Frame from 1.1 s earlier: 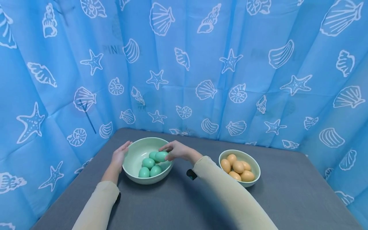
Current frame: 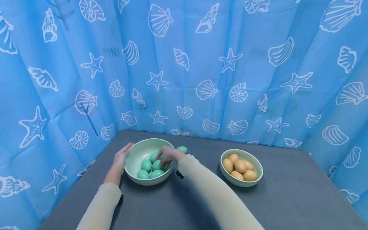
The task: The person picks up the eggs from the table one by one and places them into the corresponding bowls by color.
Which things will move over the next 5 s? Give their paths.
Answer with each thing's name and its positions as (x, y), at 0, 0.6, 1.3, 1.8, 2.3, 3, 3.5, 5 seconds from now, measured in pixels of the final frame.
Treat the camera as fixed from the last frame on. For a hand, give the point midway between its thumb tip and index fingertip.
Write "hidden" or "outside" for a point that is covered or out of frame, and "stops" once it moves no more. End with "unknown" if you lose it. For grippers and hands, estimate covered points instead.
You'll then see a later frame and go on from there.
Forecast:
green egg: (182, 151) (182, 151) (182, 151) (182, 151) (178, 151) (183, 152) (181, 150) (158, 160)
right hand: (161, 163) (163, 160) (181, 143) (179, 148) (180, 151) (183, 151) (182, 149) (158, 158)

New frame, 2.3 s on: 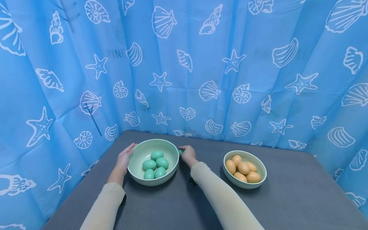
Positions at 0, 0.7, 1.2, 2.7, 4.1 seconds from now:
green egg: (181, 152) (185, 153) (184, 151) (161, 161) hidden
right hand: (182, 151) (186, 152) (184, 150) (161, 158) (155, 174)

